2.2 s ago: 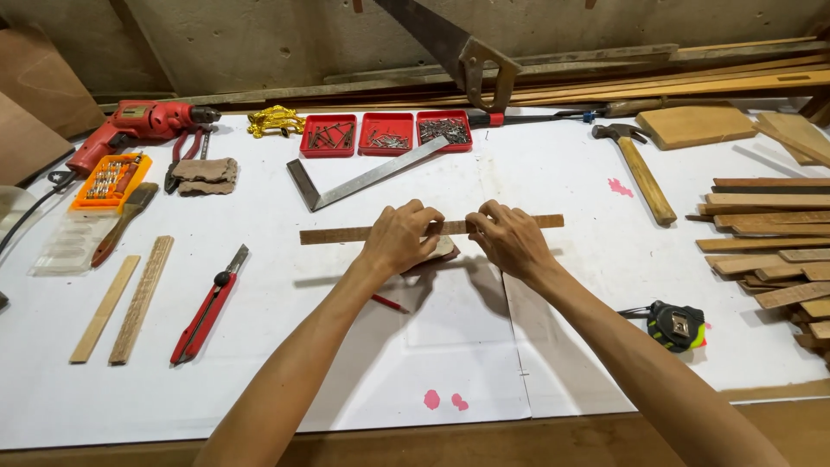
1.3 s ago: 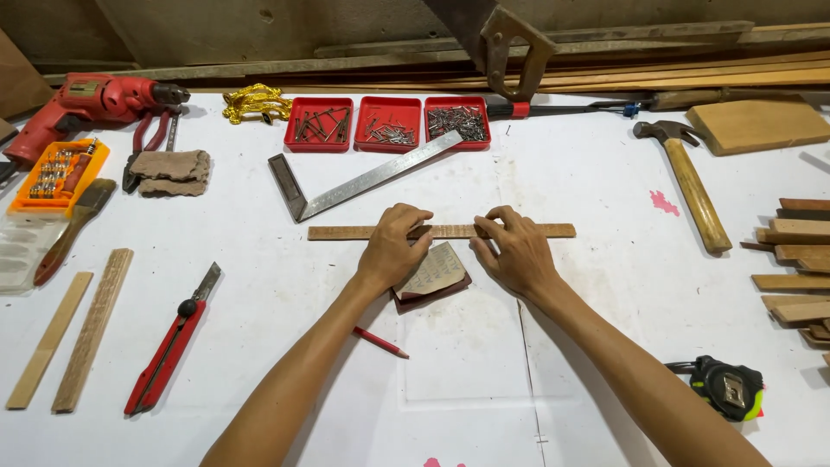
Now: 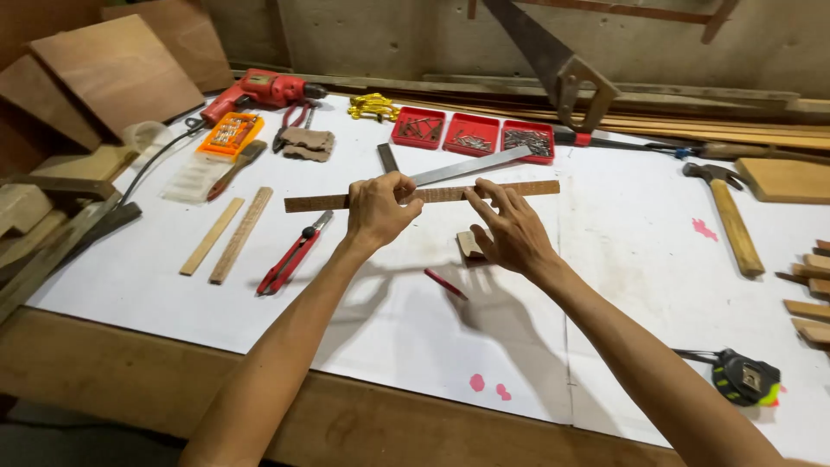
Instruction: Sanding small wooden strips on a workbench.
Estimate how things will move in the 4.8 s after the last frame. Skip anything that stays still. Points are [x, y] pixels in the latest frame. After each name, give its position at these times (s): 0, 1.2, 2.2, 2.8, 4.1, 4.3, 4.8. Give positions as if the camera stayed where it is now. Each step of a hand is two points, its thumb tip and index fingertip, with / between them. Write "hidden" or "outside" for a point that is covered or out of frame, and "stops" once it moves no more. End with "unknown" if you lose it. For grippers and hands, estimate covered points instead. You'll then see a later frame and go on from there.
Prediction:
long brown wooden strip: [425, 196] [288, 221] [312, 227] stops
left hand: [421, 203]/[411, 195] [256, 230]/[249, 224] [289, 222]/[276, 208] [257, 222]/[257, 216] outside outside outside
right hand: [475, 229]/[469, 190] [272, 226]/[276, 194] [286, 228]/[291, 194] [314, 249]/[308, 215] outside outside outside

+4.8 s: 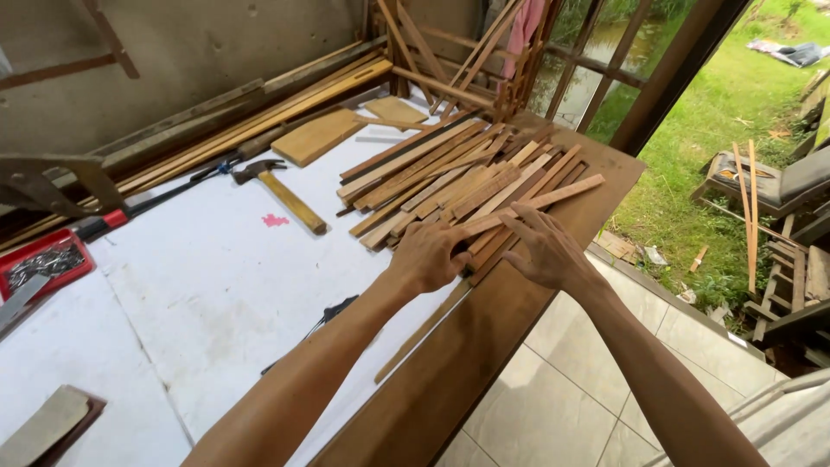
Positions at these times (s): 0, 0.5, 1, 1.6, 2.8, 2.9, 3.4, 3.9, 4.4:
pale reddish wooden strip: [532, 205] [529, 192] [530, 191] [533, 191] [287, 267] [249, 279] [92, 374] [43, 433] [155, 406]
left hand: [469, 259]/[466, 246] [482, 225]/[470, 208] [477, 219]/[465, 219] [446, 215]/[441, 213] [225, 337]/[215, 332] [197, 365]/[178, 354] outside/[29, 465] [33, 458]/[58, 464] [143, 436]/[135, 413]
right hand: [503, 257]/[504, 215] [514, 214]/[510, 192] [512, 203]/[507, 195] [509, 204]/[511, 196] [251, 310]/[244, 292] [216, 329]/[200, 306] [86, 420]/[56, 393] [119, 448]/[93, 390] [154, 423]/[141, 379]

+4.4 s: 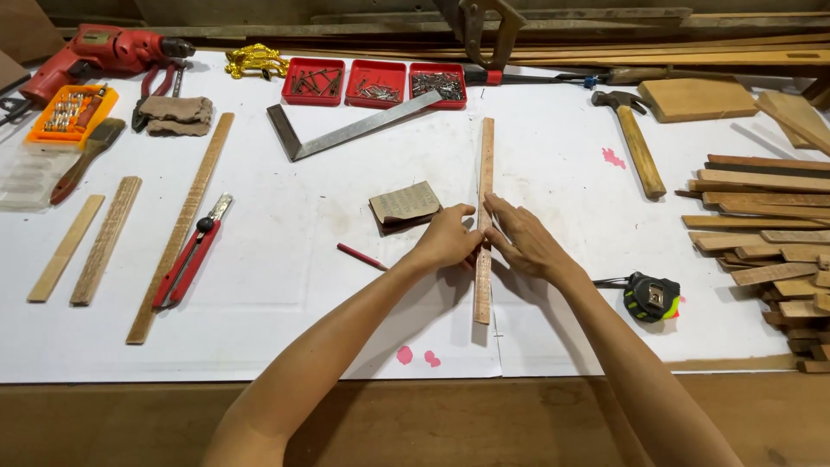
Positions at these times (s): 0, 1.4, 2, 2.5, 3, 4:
pale reddish wooden strip: [485, 218] [491, 188] stops
folded sandpaper: [406, 206] [406, 206] [406, 206] [395, 202] [388, 195] [486, 231]
left hand: [480, 232]/[473, 212] [492, 247]/[482, 180] [478, 246]/[473, 194] [379, 229]/[381, 192] [366, 226]/[370, 198] [491, 261]/[485, 247]
right hand: [484, 229]/[488, 193] [490, 232]/[494, 173] [481, 230]/[480, 180] [409, 228]/[389, 173] [403, 220]/[398, 189] [506, 257]/[495, 242]

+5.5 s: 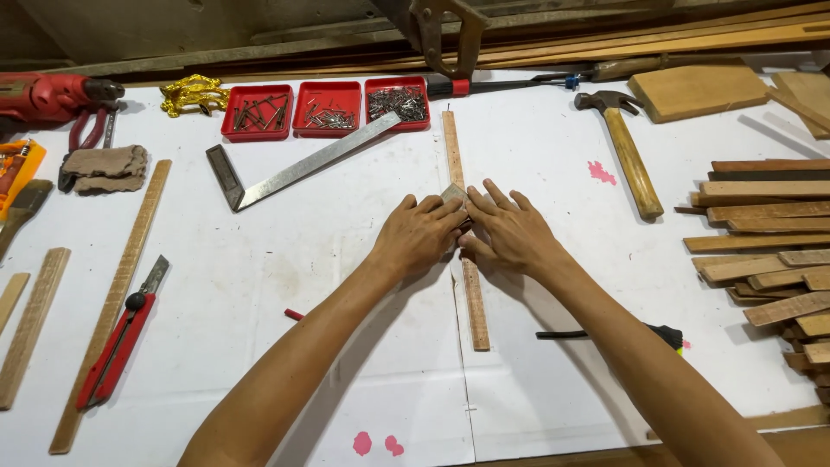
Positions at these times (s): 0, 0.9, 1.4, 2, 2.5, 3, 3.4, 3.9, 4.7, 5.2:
folded sandpaper: [453, 204] [450, 170] [452, 199] [451, 154] [459, 182] [462, 291] [457, 271] [450, 190] [453, 197] [451, 186]
left hand: [457, 235]/[459, 215] [458, 198]/[463, 184] [463, 230]/[461, 215] [456, 182]/[462, 165] [458, 213]/[465, 186] [465, 333]/[467, 305] [463, 309]/[461, 286] [455, 218]/[456, 205] [455, 228]/[460, 210] [454, 216]/[455, 205]
right hand: [458, 243]/[466, 202] [465, 260]/[466, 180] [453, 260]/[466, 203] [456, 201]/[465, 167] [478, 202]/[471, 184] [484, 314]/[474, 296] [478, 296]/[471, 281] [469, 217]/[464, 209] [460, 242]/[462, 215] [453, 259]/[463, 202]

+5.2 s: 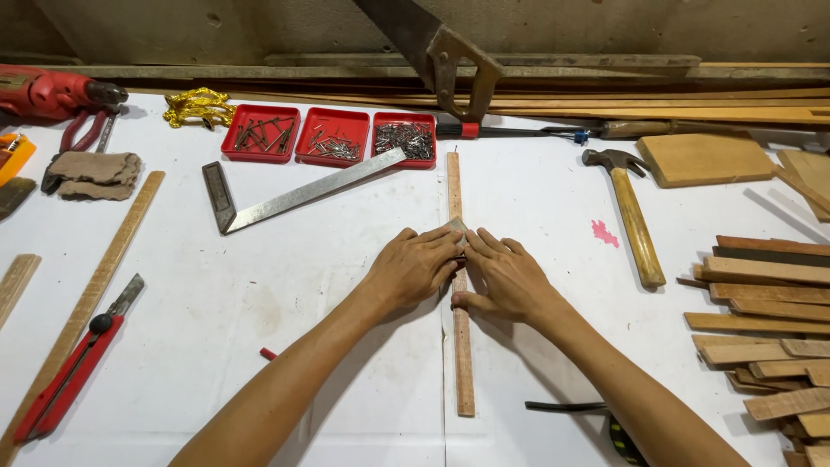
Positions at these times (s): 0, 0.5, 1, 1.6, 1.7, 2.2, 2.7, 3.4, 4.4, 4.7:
folded sandpaper: [455, 233] [451, 186] [453, 220] [447, 348] [446, 345] [445, 273] [446, 250] [447, 254] [452, 240] [453, 238]
left hand: [455, 266]/[457, 253] [452, 214]/[455, 205] [451, 251]/[459, 227] [446, 397]/[449, 358] [444, 395]/[449, 354] [444, 310]/[446, 282] [449, 286]/[449, 258] [455, 287]/[452, 262] [459, 271]/[460, 245] [458, 269]/[463, 241]
right hand: [450, 307]/[465, 247] [473, 219]/[465, 209] [482, 257]/[467, 226] [461, 416]/[464, 348] [455, 423]/[464, 346] [447, 350]/[462, 275] [457, 362]/[464, 259] [452, 356]/[463, 260] [457, 359]/[478, 246] [460, 351]/[480, 245]

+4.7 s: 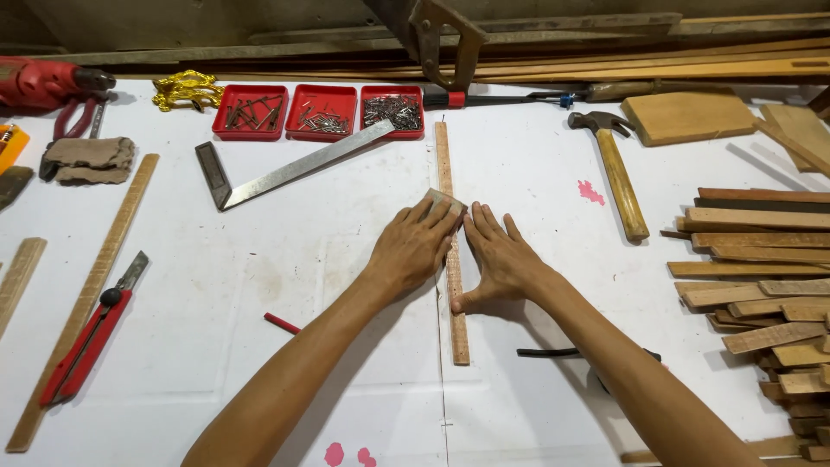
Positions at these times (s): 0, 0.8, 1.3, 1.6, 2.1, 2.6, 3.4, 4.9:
folded sandpaper: [445, 209] [431, 184] [440, 277] [439, 257] [444, 197] [443, 273] [444, 229] [436, 152]
left hand: [451, 239]/[456, 212] [438, 209]/[439, 182] [445, 314]/[451, 282] [449, 288]/[451, 257] [452, 223]/[456, 198] [451, 308]/[454, 275] [452, 261]/[456, 231] [447, 180]/[448, 152]
right hand: [457, 318]/[473, 216] [455, 319]/[471, 221] [459, 327]/[470, 226] [458, 328]/[470, 225] [456, 323]/[475, 221] [453, 322]/[471, 231] [456, 327]/[479, 222] [448, 240]/[460, 151]

